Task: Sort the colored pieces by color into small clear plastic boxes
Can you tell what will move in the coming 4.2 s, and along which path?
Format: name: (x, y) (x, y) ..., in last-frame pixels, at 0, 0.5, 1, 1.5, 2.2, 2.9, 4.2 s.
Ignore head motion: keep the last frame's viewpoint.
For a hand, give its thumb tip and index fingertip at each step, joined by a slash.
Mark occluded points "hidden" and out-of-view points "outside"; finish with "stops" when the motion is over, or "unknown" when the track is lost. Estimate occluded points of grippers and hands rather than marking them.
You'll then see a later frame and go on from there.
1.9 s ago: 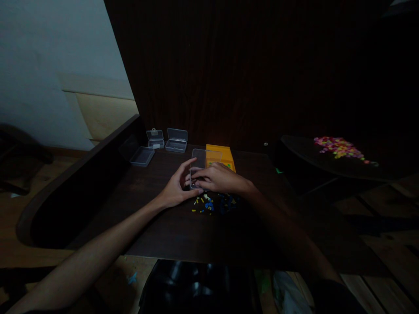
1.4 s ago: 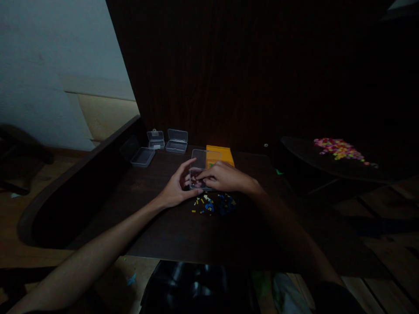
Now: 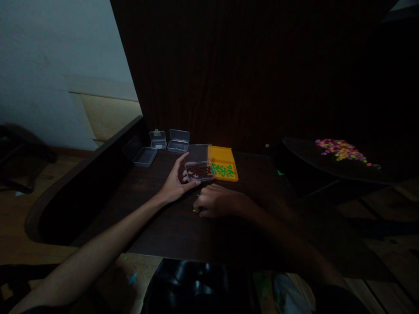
clear plastic box with red pieces: (199, 165) (199, 165) (199, 165) (200, 165) (200, 165) (202, 167) (205, 173)
left hand: (200, 184)/(189, 154) (201, 184)/(190, 154) (201, 185)/(191, 154) (201, 185)/(190, 154) (201, 185)/(190, 154) (203, 187)/(194, 156) (206, 201)/(205, 166)
right hand: (202, 216)/(198, 214) (201, 216)/(198, 214) (203, 217)/(198, 214) (202, 218)/(199, 215) (202, 221)/(199, 214) (208, 205)/(205, 199) (206, 195)/(204, 193)

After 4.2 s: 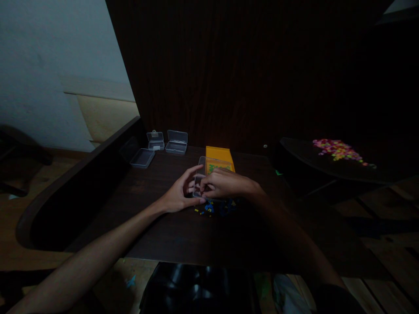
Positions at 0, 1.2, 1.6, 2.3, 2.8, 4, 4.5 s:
clear plastic box with red pieces: (203, 174) (207, 177) (203, 172) (196, 164) (194, 163) (188, 161) (191, 167)
left hand: (204, 203)/(203, 167) (203, 199)/(199, 162) (203, 193)/(192, 157) (196, 184)/(181, 152) (195, 183)/(173, 147) (189, 176)/(175, 153) (187, 180)/(180, 162)
right hand: (204, 197)/(202, 195) (220, 179)/(206, 181) (230, 178)/(218, 176) (237, 194)/(230, 194) (235, 192)/(229, 191) (233, 189)/(230, 184) (234, 189)/(230, 188)

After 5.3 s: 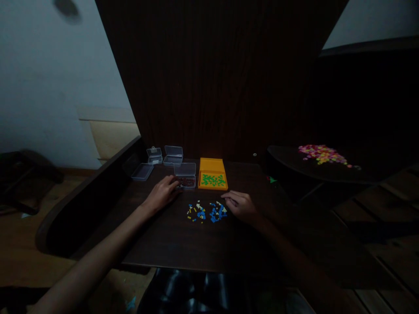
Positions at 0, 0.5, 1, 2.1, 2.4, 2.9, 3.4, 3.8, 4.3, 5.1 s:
clear plastic box with red pieces: (185, 175) (190, 169) (192, 160) stops
clear hinged plastic box: (173, 156) (173, 156) (173, 156) (172, 159) (171, 166) (182, 184) (184, 187) (184, 185) (184, 172) (205, 184)
left hand: (180, 190)/(181, 186) (184, 180)/(185, 183) (185, 173)/(191, 171) (171, 170)/(172, 168) (170, 178)/(173, 176) (183, 196)/(186, 196) (179, 200)/(176, 187) (180, 199)/(177, 184) (185, 187)/(178, 167) (203, 199)/(198, 174)
right hand: (228, 198)/(220, 199) (227, 200)/(220, 200) (227, 201)/(221, 202) (228, 199)/(222, 198) (231, 196)/(224, 196) (230, 197)/(223, 198) (230, 199)/(222, 200) (231, 198)/(224, 199) (233, 206)/(226, 204) (230, 202)/(229, 204)

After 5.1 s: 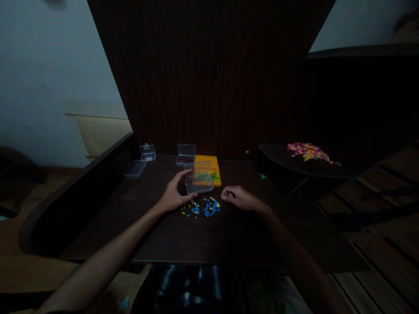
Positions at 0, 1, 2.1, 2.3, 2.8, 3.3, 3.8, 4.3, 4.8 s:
small blue piece: hidden hidden hidden hidden hidden hidden (225, 197) (208, 185) (206, 183)
right hand: (223, 197)/(222, 200) (208, 186)/(204, 185) (212, 185)/(208, 186) (218, 181)/(216, 182) (221, 199)/(215, 201) (222, 201)/(218, 202) (224, 196)/(222, 196) (211, 185)/(210, 185) (220, 205)/(216, 205)

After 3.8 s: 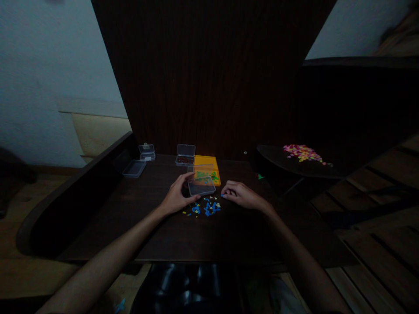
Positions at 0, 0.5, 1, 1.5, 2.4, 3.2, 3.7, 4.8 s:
small blue piece: (224, 196) (208, 184) (206, 183) (206, 183) hidden hidden hidden hidden
right hand: (223, 195)/(222, 196) (210, 185)/(209, 185) (219, 205)/(215, 205) (218, 202)/(212, 203) (211, 188)/(209, 189) (212, 186)/(207, 186) (220, 211)/(217, 209) (221, 210)/(218, 208)

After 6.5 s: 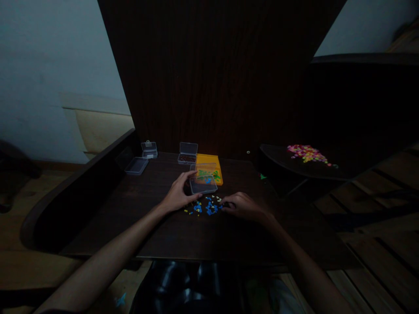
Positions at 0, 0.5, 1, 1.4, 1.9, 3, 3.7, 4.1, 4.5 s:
right hand: (223, 209)/(219, 207) (223, 208)/(224, 209) (223, 209)/(223, 209) (223, 208)/(224, 208) (223, 206)/(223, 207) (226, 208)/(226, 207) (225, 208)/(225, 206) (224, 206)/(224, 208) (222, 200)/(222, 201)

